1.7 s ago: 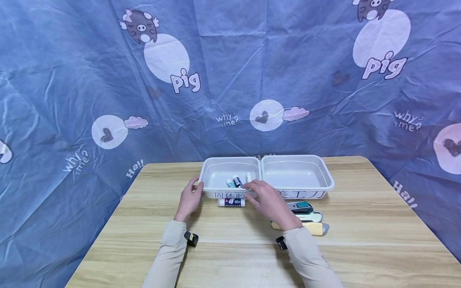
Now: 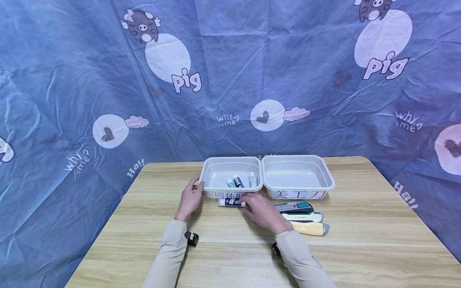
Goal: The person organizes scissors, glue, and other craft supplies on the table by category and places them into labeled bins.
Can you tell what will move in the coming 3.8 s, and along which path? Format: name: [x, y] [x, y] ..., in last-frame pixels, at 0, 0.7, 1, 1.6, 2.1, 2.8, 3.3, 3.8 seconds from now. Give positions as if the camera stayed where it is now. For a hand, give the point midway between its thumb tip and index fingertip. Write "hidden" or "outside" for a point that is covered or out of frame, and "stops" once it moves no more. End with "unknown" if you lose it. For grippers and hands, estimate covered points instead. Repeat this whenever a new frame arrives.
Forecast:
blue and white glue stick: [232, 202] [232, 205] [233, 208] [233, 210] [234, 212] [232, 212] [230, 210] [231, 205]

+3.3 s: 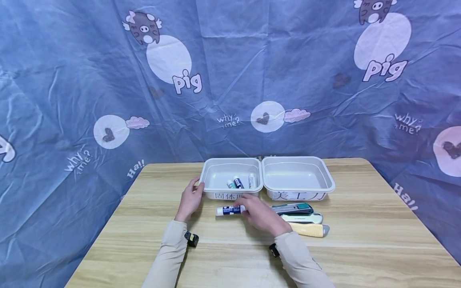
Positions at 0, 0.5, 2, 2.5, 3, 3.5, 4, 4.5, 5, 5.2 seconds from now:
blue and white glue stick: [230, 210] [232, 206] [247, 190] [249, 186] [252, 184] [254, 182] [247, 182] stops
right hand: [243, 212] [244, 208] [260, 193] [262, 191] [260, 189] [260, 190] [260, 191] [260, 192] [262, 188] [268, 187]

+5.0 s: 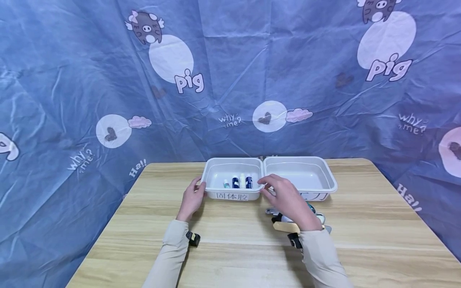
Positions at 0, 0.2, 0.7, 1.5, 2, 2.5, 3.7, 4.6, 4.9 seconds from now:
yellow utility knife: [297, 228] [297, 228] [297, 228] [297, 228] [301, 234] [299, 235] [297, 217] [299, 183] [298, 181]
right hand: [264, 188] [270, 187] [284, 197] [310, 231] [315, 239] [313, 241] [313, 222] [314, 189] [312, 186]

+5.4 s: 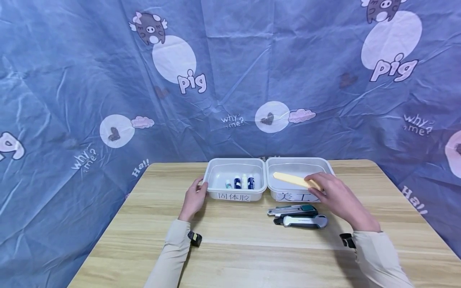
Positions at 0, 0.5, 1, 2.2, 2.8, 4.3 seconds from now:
right hand: [313, 186] [314, 188] [316, 189] [317, 188] [318, 192] [318, 227]

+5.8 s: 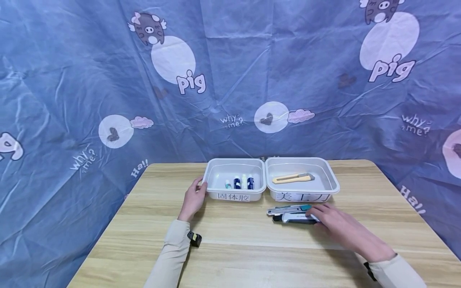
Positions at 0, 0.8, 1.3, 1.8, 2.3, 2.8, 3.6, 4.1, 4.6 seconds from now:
white and black utility knife: [299, 218] [297, 203] [297, 193] [296, 183] [297, 181] [297, 182] [300, 187] [298, 187] [296, 186]
right hand: [318, 223] [317, 209] [317, 200] [316, 191] [315, 188] [315, 188] [315, 188] [315, 186] [314, 191]

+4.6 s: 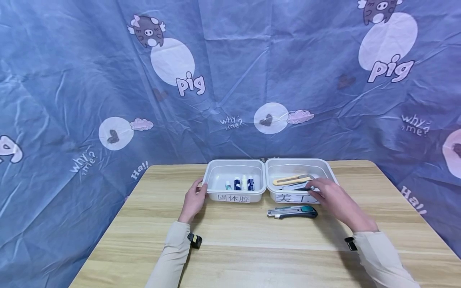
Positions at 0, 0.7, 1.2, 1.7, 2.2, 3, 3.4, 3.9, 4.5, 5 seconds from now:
teal and silver utility knife: [292, 212] [292, 212] [291, 212] [292, 212] [292, 212] [293, 211] [291, 211] [291, 209] [292, 206] [294, 198]
right hand: [314, 192] [308, 207] [306, 213] [305, 215] [305, 215] [306, 215] [305, 213] [305, 212] [306, 208] [312, 203]

